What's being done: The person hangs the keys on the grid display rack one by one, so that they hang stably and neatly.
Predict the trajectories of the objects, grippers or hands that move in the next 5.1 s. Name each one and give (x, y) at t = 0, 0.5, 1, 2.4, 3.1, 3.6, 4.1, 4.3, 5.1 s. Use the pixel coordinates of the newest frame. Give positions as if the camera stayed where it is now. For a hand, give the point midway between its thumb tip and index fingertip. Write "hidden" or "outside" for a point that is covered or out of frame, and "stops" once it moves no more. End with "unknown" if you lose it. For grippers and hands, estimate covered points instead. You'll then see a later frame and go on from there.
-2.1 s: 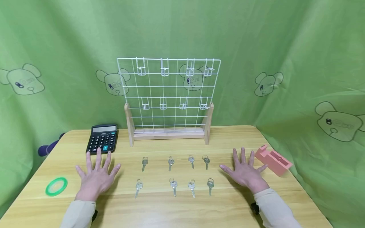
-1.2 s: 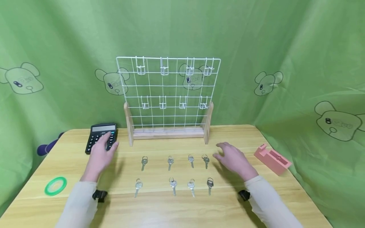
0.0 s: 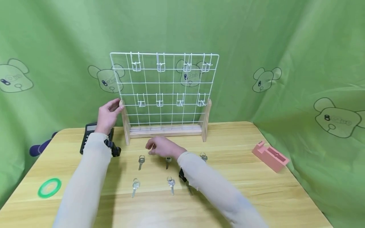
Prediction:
silver key with ring: (141, 162) (141, 162) (141, 163) (139, 151) (141, 137) (141, 124) (141, 113) (139, 108) (138, 91)
right hand: (157, 150) (151, 155) (153, 154) (149, 145) (151, 132) (150, 118) (150, 107) (150, 101) (148, 81)

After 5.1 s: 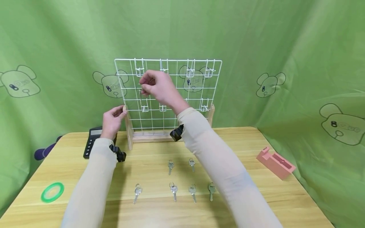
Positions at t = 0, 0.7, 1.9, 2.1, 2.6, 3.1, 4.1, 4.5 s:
silver key with ring: (141, 96) (139, 77) stops
right hand: (151, 86) (150, 69) (160, 99) (165, 112) (177, 137) (181, 153) (180, 161) (181, 159)

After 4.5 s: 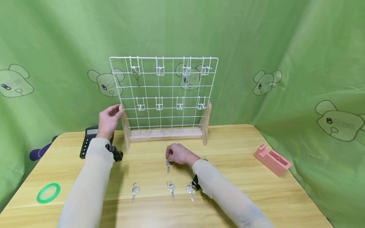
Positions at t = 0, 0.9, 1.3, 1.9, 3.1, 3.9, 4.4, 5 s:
silver key with ring: (168, 165) (169, 157) (167, 150) (166, 138) (166, 123) (162, 104) (161, 87) (159, 78)
right hand: (178, 158) (178, 151) (177, 144) (176, 133) (176, 114) (173, 94) (173, 78) (172, 69)

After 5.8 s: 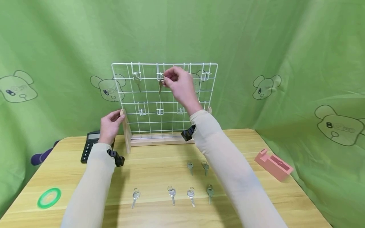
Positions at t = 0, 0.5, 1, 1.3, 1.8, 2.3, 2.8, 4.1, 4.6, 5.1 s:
silver key with ring: (190, 167) (190, 167) (190, 167) (190, 167) (190, 167) (190, 166) (190, 167) (189, 164) (191, 157) (190, 146)
right hand: (173, 79) (181, 101) (193, 131) (198, 146) (198, 159) (196, 162) (198, 163) (198, 158) (199, 152) (200, 139)

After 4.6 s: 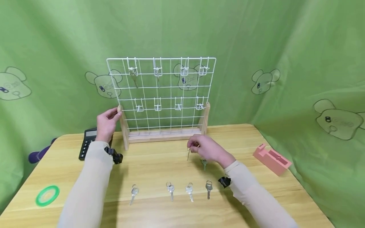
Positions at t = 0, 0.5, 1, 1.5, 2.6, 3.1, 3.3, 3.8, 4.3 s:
silver key with ring: (189, 153) (188, 142) (188, 127) (187, 112) (184, 85) (184, 80) stops
right hand: (197, 148) (198, 135) (198, 120) (197, 103) (197, 76) (199, 71) (199, 72) (201, 78) (206, 97)

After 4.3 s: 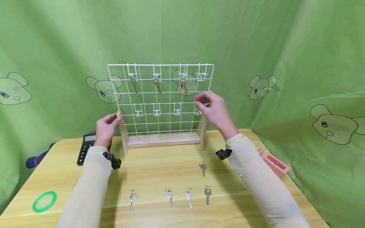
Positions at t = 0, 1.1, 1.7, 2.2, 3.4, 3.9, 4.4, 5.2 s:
silver key with ring: (203, 168) (203, 168) (203, 168) (202, 168) (203, 159) (203, 151) (204, 142) (205, 123)
right hand: (205, 102) (209, 150) (210, 161) (211, 163) (212, 152) (213, 144) (214, 135) (216, 116)

